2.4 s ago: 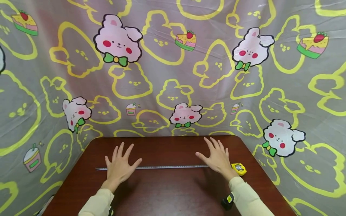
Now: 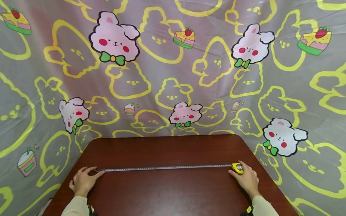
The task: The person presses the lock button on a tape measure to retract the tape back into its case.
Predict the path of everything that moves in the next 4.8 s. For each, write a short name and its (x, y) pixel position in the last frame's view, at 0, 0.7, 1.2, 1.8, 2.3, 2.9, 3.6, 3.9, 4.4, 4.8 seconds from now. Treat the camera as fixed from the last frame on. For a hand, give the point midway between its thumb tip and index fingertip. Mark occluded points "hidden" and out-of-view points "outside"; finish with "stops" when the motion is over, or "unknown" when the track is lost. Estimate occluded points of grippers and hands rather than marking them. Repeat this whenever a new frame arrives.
yellow tape measure: (237, 168) (239, 168) (242, 165) (245, 159) (248, 155) (249, 152) (250, 152) (249, 152) (245, 153) (244, 153)
left hand: (99, 170) (97, 171) (96, 169) (91, 160) (90, 154) (88, 150) (88, 150) stops
right hand: (235, 167) (237, 167) (239, 164) (241, 156) (243, 150) (245, 147) (246, 147) (244, 148) (240, 149) (239, 148)

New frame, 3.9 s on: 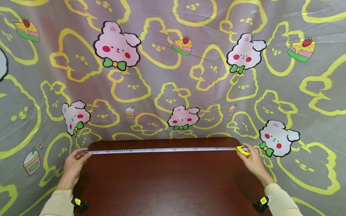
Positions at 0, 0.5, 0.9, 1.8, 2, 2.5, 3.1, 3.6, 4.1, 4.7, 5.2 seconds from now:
yellow tape measure: (243, 151) (239, 151) (239, 152) (233, 150) (232, 150) (230, 151) (226, 152) (225, 153) (223, 154) (218, 155) (215, 157)
left hand: (89, 151) (91, 151) (92, 152) (94, 152) (94, 152) (96, 152) (97, 153) (99, 154) (101, 154) (104, 156) (107, 157)
right hand: (240, 149) (236, 150) (235, 149) (230, 148) (229, 148) (226, 148) (222, 150) (220, 151) (217, 153) (212, 154) (209, 156)

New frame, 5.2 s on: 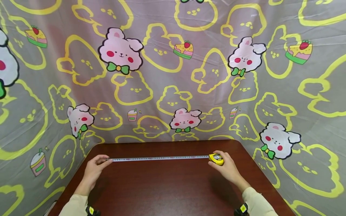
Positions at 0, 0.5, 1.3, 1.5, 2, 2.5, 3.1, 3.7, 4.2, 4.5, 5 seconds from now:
yellow tape measure: (216, 159) (214, 160) (210, 160) (208, 160) (207, 160) (205, 161) (204, 161) (203, 161) (200, 162) (199, 163) (197, 163)
left hand: (110, 159) (113, 159) (116, 160) (117, 160) (119, 160) (122, 160) (124, 161) (127, 161) (130, 162) (131, 163) (133, 163)
right hand: (211, 158) (209, 159) (204, 160) (203, 160) (201, 160) (199, 161) (198, 161) (197, 162) (194, 163) (193, 163) (191, 163)

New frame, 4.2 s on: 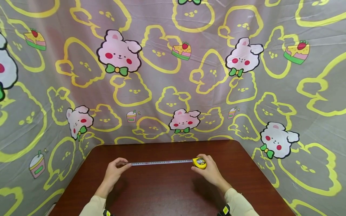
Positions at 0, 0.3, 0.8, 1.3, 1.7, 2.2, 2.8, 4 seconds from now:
yellow tape measure: (200, 163) (198, 163) (196, 163) (195, 164) (194, 164) (193, 164) (190, 165) (184, 166)
left hand: (129, 163) (131, 164) (133, 164) (134, 164) (136, 164) (139, 165) (142, 165) (147, 167)
right hand: (194, 163) (193, 163) (191, 164) (189, 165) (189, 165) (188, 165) (184, 165) (178, 167)

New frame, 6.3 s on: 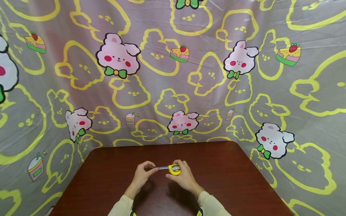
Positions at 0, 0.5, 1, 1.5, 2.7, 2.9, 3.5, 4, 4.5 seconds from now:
yellow tape measure: (175, 169) (173, 170) (172, 171) (172, 172) (172, 172) (172, 172) (176, 173) (181, 176) (181, 178)
left hand: (156, 168) (159, 170) (162, 170) (164, 170) (165, 170) (165, 170) (162, 170) (158, 170) (156, 171)
right hand: (169, 170) (168, 171) (167, 173) (166, 174) (166, 173) (166, 173) (171, 175) (176, 177) (176, 179)

